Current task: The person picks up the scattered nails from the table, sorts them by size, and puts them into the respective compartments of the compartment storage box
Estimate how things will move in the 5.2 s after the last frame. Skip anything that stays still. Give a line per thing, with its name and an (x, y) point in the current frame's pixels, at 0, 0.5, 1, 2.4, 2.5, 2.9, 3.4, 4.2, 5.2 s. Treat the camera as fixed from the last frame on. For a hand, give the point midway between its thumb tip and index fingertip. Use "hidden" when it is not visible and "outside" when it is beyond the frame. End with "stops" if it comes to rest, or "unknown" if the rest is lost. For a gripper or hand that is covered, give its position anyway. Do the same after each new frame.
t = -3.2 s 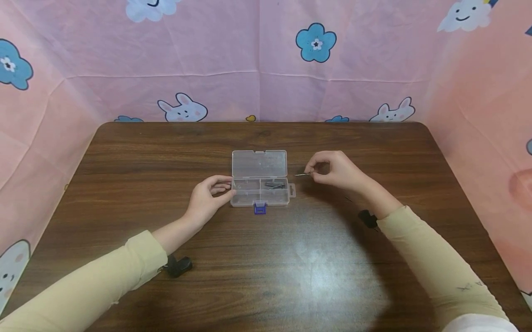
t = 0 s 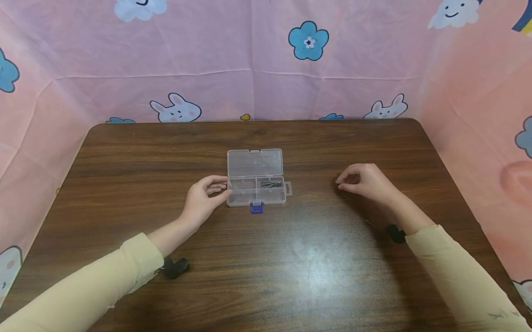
small silver nail: hidden (341, 192) (343, 192) (296, 181) (288, 183) (269, 190) (269, 194) stops
right hand: (330, 185) (334, 191) (336, 192) (291, 180) (284, 181) (266, 188) (263, 191) (290, 183) (332, 187)

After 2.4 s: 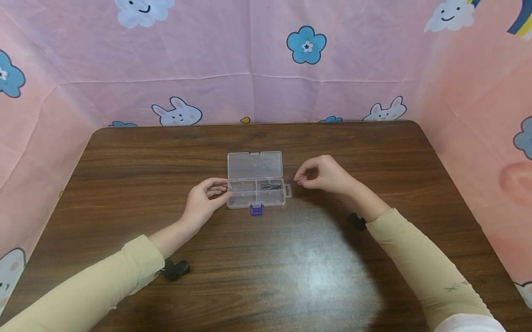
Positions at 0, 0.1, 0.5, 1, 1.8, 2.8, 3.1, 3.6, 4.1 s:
small silver nail: (295, 183) (288, 184) (269, 192) (269, 195) stops
right hand: (290, 182) (283, 183) (266, 190) (263, 192) (290, 184) (331, 188) (334, 194) (334, 200) (334, 201)

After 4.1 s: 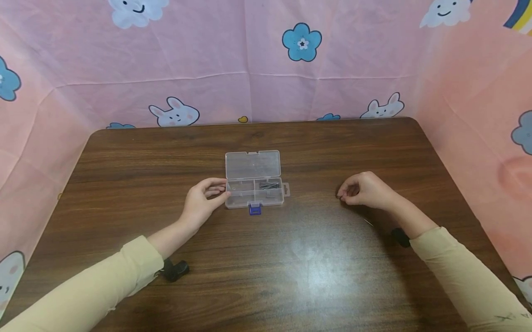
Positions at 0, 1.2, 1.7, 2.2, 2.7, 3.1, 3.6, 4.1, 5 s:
small silver nail: (341, 198) (312, 186) (289, 187) (274, 190) (271, 194) (269, 195) (270, 196) hidden hidden
right hand: (332, 199) (305, 185) (281, 186) (268, 189) (265, 193) (264, 194) (265, 193) (277, 191) (321, 195)

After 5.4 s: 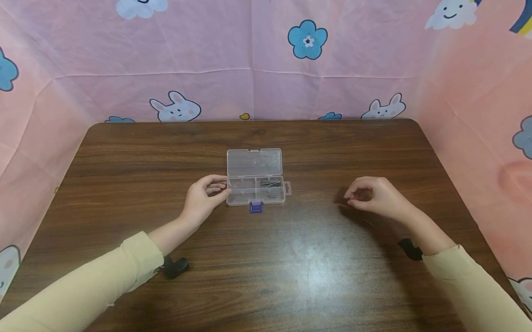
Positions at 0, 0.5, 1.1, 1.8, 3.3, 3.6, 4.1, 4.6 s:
small silver nail: (369, 222) (369, 222) (367, 222) (368, 219) (336, 182) (323, 178) (293, 180) (270, 189)
right hand: (339, 201) (350, 211) (356, 219) (360, 219) (329, 183) (316, 178) (287, 178) (266, 186)

